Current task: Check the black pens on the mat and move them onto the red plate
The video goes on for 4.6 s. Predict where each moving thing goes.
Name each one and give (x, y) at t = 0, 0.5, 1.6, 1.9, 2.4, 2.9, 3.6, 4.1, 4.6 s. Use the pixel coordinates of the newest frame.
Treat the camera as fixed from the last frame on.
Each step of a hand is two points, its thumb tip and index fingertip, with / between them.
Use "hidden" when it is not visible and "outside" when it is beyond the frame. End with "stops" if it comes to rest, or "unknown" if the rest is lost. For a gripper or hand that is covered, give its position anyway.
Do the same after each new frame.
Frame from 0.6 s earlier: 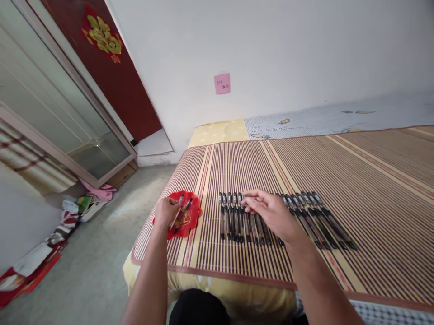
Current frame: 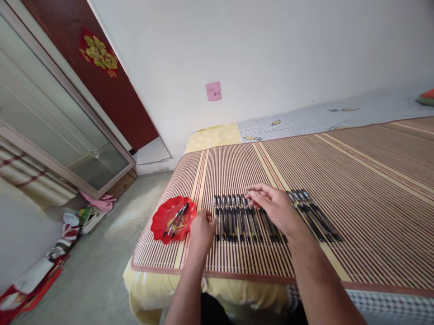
black gel pen: (216, 217) (213, 216) (213, 217) (208, 218) (220, 216) (233, 214) (238, 214) (239, 214) (240, 217)
left hand: (212, 219)/(212, 219) (211, 224)/(211, 221) (214, 228)/(214, 229) (210, 229)/(210, 230) (235, 221)/(230, 224) (235, 209)/(241, 207) (239, 215)/(244, 212) (238, 215)/(244, 213) (239, 220)/(243, 216)
right hand: (249, 192)/(246, 191) (257, 189)/(253, 188) (261, 188)/(256, 187) (259, 189)/(254, 188) (240, 193)/(233, 195) (256, 186)/(253, 189) (279, 177)/(272, 177) (278, 181)/(271, 181) (284, 178)/(277, 178)

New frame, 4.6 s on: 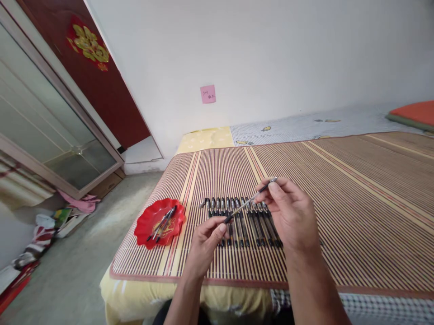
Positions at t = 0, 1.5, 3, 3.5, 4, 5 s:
black gel pen: (226, 222) (225, 228) (226, 230) (225, 224) (223, 224) (203, 204)
pen cap: (203, 204) (203, 204) (203, 204) (203, 204) (203, 204) (216, 198)
left hand: (225, 224)/(230, 220) (228, 219)/(234, 226) (229, 220)/(233, 227) (231, 225)/(226, 225) (229, 226)/(224, 226) (216, 204)/(213, 211)
right hand: (270, 183)/(262, 184) (236, 197)/(232, 205) (231, 204)/(229, 208) (226, 202)/(232, 211) (226, 208)/(226, 212) (242, 194)/(237, 193)

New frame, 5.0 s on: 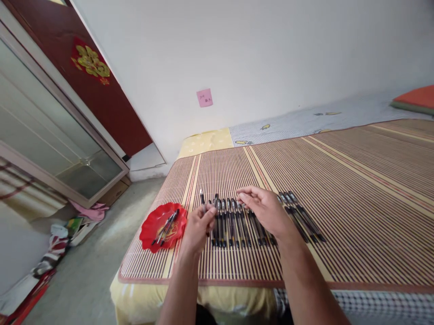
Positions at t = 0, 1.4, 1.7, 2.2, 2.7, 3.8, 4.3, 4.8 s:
black gel pen: (203, 207) (227, 219) (217, 222) (166, 227) stops
black gel pen: (213, 223) (213, 223) (213, 223) (213, 223) (213, 223) (213, 223) (193, 217) (207, 221)
pen cap: (215, 200) (230, 209) (220, 213) hidden hidden hidden hidden hidden
left hand: (215, 206)/(214, 213) (233, 223)/(225, 217) (219, 225)/(213, 227) (163, 226)/(160, 228) (168, 226)/(164, 230) (208, 231)/(208, 228) (198, 224)/(197, 223) (210, 227)/(205, 222)
right hand: (238, 195)/(234, 195) (230, 203)/(233, 206) (232, 201)/(231, 203) (238, 200)/(236, 201) (237, 200)/(235, 202) (238, 199)/(236, 201) (234, 202)/(233, 204) (235, 201)/(233, 203)

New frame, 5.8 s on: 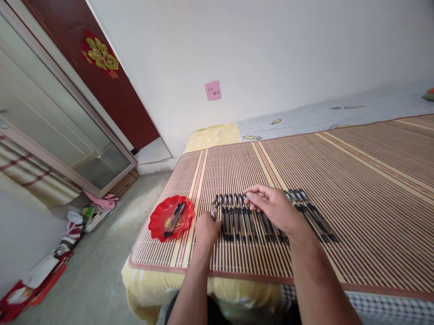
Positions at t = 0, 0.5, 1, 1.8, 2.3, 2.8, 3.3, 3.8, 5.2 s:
black gel pen: (213, 217) (202, 211) (212, 216) (215, 213) (217, 213) (212, 214) (215, 215) (220, 216) (203, 206)
left hand: (216, 221)/(215, 221) (221, 215)/(215, 221) (224, 217)/(225, 221) (222, 213)/(229, 217) (227, 218)/(229, 220) (224, 215)/(231, 219) (227, 216)/(235, 220) (230, 217)/(238, 222) (213, 208)/(212, 209)
right hand: (246, 193)/(244, 196) (232, 198)/(228, 200) (224, 205)/(226, 206) (259, 179)/(258, 177) (250, 184)/(247, 182) (232, 201)/(224, 198) (231, 198)/(229, 199) (235, 195)/(231, 199) (237, 193)/(238, 198)

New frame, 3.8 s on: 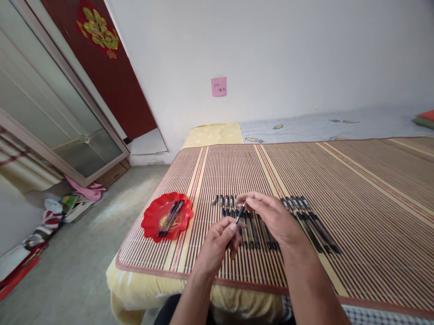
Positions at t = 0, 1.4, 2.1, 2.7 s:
black gel pen: (236, 223) (206, 207) (210, 210) (237, 225)
pen cap: (215, 201) (215, 201) (228, 202) (265, 191)
left hand: (237, 222)/(245, 228) (214, 209)/(213, 210) (226, 207)/(221, 211) (238, 213)/(248, 221)
right hand: (245, 198)/(238, 202) (246, 196)/(246, 202) (247, 195)/(245, 198) (266, 187)/(260, 186)

